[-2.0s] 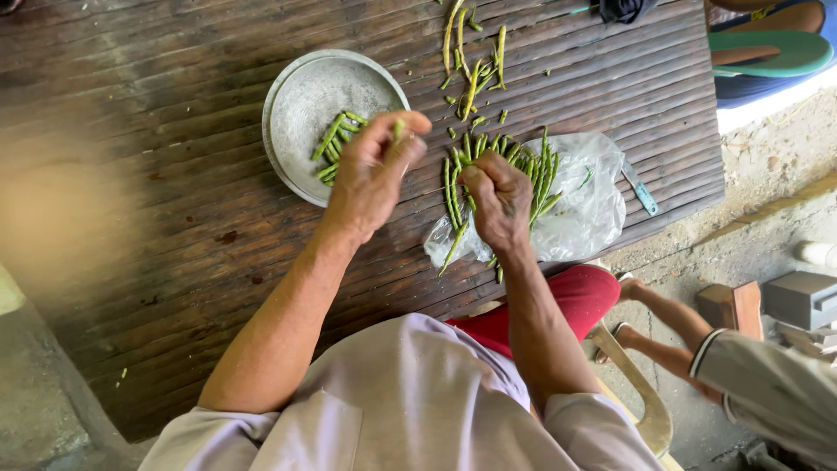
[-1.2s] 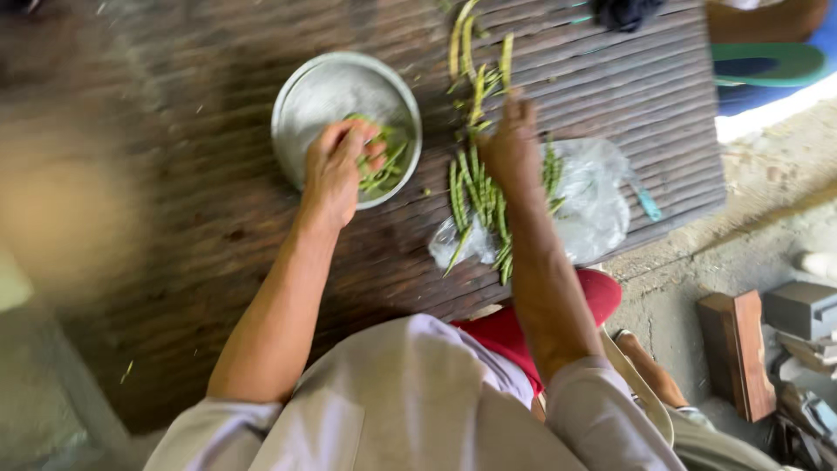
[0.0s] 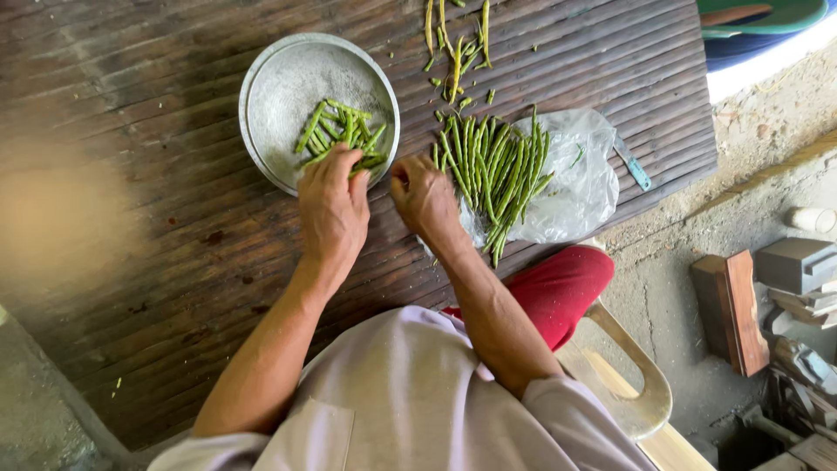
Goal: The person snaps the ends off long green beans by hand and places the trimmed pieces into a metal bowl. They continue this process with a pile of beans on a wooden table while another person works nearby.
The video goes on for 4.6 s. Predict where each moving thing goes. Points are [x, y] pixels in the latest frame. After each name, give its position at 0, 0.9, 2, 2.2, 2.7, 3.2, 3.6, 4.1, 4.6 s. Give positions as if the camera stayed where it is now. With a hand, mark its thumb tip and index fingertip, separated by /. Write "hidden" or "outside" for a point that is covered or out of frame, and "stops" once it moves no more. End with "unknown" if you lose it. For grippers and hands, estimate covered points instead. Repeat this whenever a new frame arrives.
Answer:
green bean: hidden [462, 217] [381, 136] [382, 174] [395, 172] [395, 120] [419, 89] [470, 107] [473, 149]
left hand: [367, 174]/[357, 152] [457, 226]/[457, 217] [339, 119]/[346, 104] [353, 113]/[365, 112] [381, 109]/[390, 107] [366, 94]/[371, 90] [386, 51]/[389, 57] [463, 92]/[462, 86] [461, 119]/[463, 114]
right hand: [400, 171]/[396, 168] [466, 222]/[473, 218] [439, 174]/[430, 182] [415, 219]/[408, 218] [417, 228]/[410, 222] [454, 123]/[446, 133] [509, 68]/[524, 50] [483, 132]/[473, 140] [493, 170]/[484, 164]

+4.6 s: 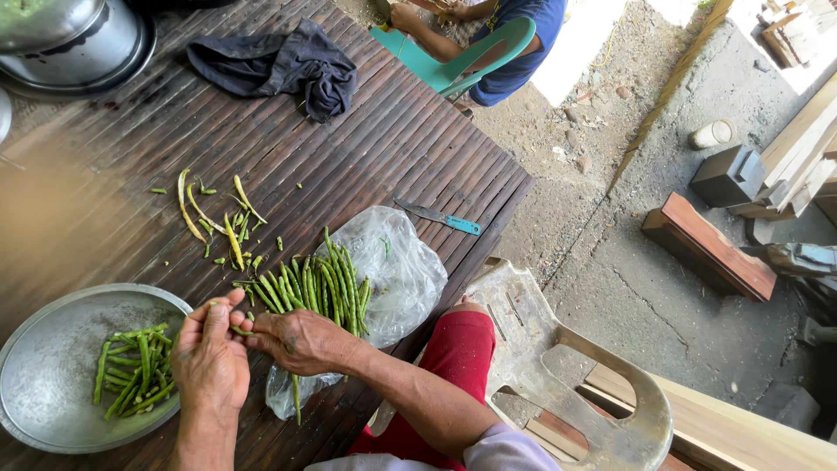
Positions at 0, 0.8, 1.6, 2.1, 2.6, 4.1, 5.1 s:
green bean: [237, 328] [274, 275] [356, 160] [377, 150] stops
left hand: [218, 305]/[221, 299] [254, 255]/[258, 250] [345, 150]/[354, 150] [369, 145]/[376, 145] stops
right hand: [250, 344]/[251, 337] [286, 289]/[286, 287] [369, 173]/[372, 175] [388, 172]/[392, 173] [394, 178]/[393, 173] [393, 182]/[392, 174] [390, 189]/[391, 181]

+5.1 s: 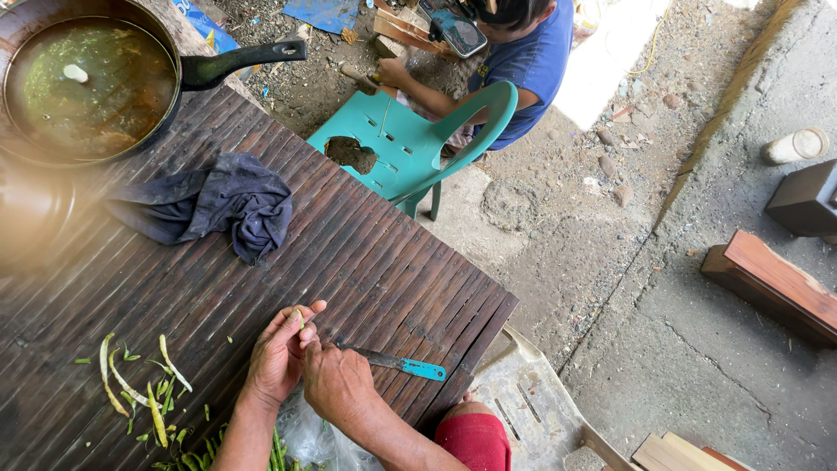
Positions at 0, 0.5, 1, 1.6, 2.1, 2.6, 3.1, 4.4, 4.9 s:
green bean: [302, 322] [306, 328] [293, 353] outside outside hidden hidden hidden hidden
left hand: [296, 312]/[307, 312] [299, 312]/[307, 313] [278, 323]/[293, 311] outside outside outside outside outside outside
right hand: [314, 370]/[319, 353] [313, 368]/[317, 348] [295, 367]/[299, 364] outside outside outside outside outside outside

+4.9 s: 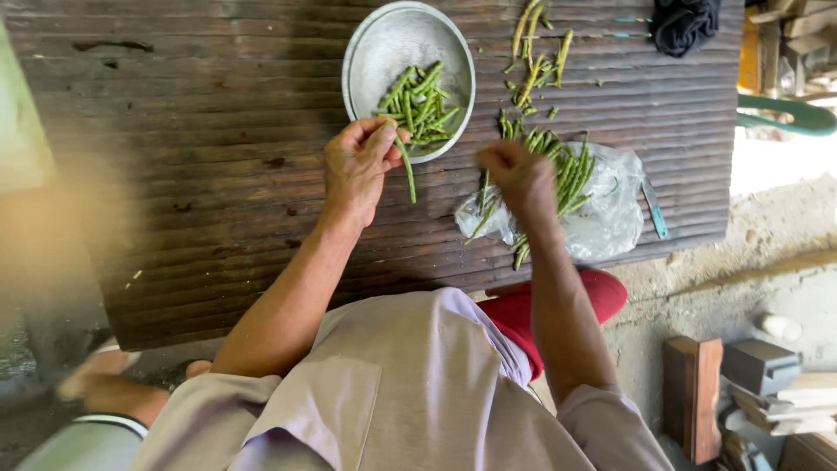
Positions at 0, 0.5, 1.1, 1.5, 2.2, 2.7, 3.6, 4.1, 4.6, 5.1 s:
left hand: [392, 128]/[398, 127] [405, 149]/[411, 154] [384, 78]/[374, 59] [508, 247]/[514, 236] [518, 314]/[528, 306] [519, 311]/[527, 306] [528, 312]/[531, 304] [527, 310]/[530, 302] [526, 310]/[528, 302] [529, 321]/[535, 309]
right hand: [479, 165]/[475, 158] [417, 199]/[414, 197] [440, 169]/[451, 167] [602, 308]/[632, 306] [563, 377]/[593, 394] [566, 374]/[593, 390] [565, 372]/[587, 384] stops

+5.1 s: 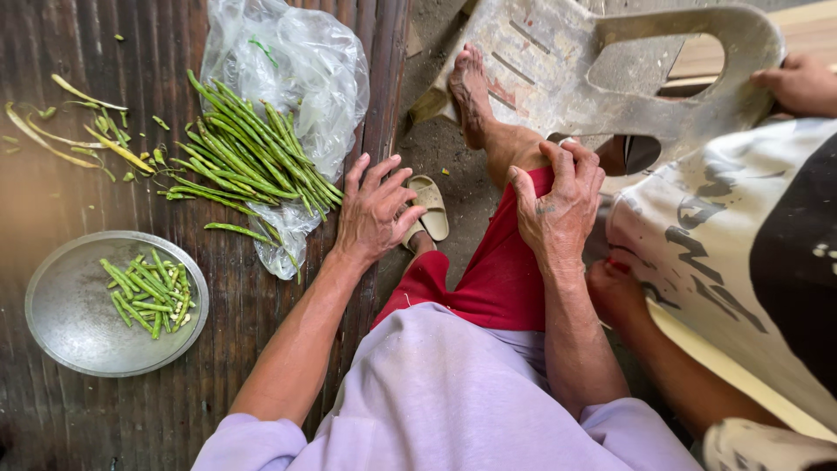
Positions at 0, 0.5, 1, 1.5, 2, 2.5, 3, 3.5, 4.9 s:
green bean: [238, 229] [238, 229] [238, 229] [200, 215] [224, 276] [205, 298] [156, 301] [162, 305] [89, 321]
left hand: [423, 211]/[410, 199] [306, 185]/[251, 166] [293, 290]/[255, 277] [229, 323]/[204, 318] [194, 314]/[170, 305] [151, 352]/[135, 350] [68, 375]/[65, 358] [84, 366]/[85, 350] [44, 343]/[42, 340]
right hand: [515, 174]/[545, 145] [488, 160]/[515, 129] [301, 173]/[296, 162] [163, 246]/[149, 228] [188, 318]/[182, 311] [177, 313]/[180, 317] [145, 292]/[152, 285] [160, 330]/[183, 324] [118, 355]/[103, 333]

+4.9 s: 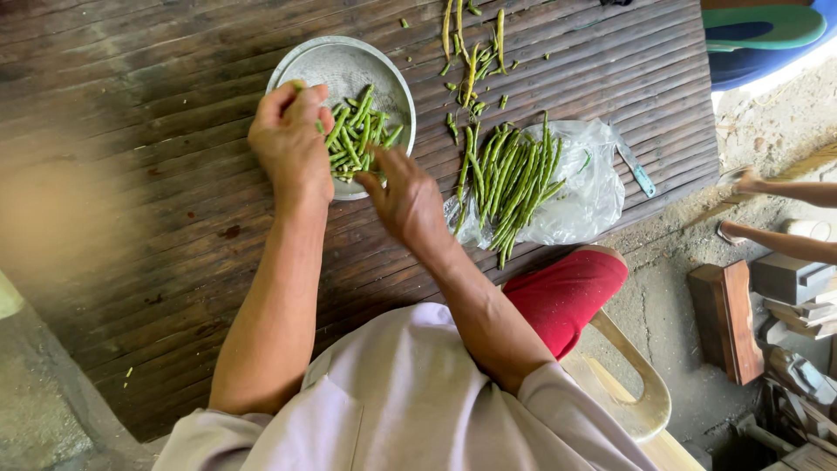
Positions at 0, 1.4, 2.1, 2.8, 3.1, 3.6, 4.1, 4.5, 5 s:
green bean: hidden [462, 221] [406, 145] [376, 115] [429, 185] [367, 176] [330, 141] [345, 177] [345, 180]
left hand: [313, 95]/[310, 89] [444, 232]/[446, 230] [357, 126]/[363, 109] [367, 97]/[380, 98] [410, 182]/[402, 178] [363, 173]/[356, 171] [349, 145]/[331, 118] [364, 179]/[349, 161] [448, 213]/[439, 188]
right hand: [359, 180]/[371, 157] [471, 229]/[470, 235] [512, 105]/[505, 121] [410, 267]/[402, 263] [444, 194]/[444, 195] [452, 146]/[449, 158] [392, 128]/[400, 155] [464, 91]/[466, 85] [481, 161]/[487, 164]

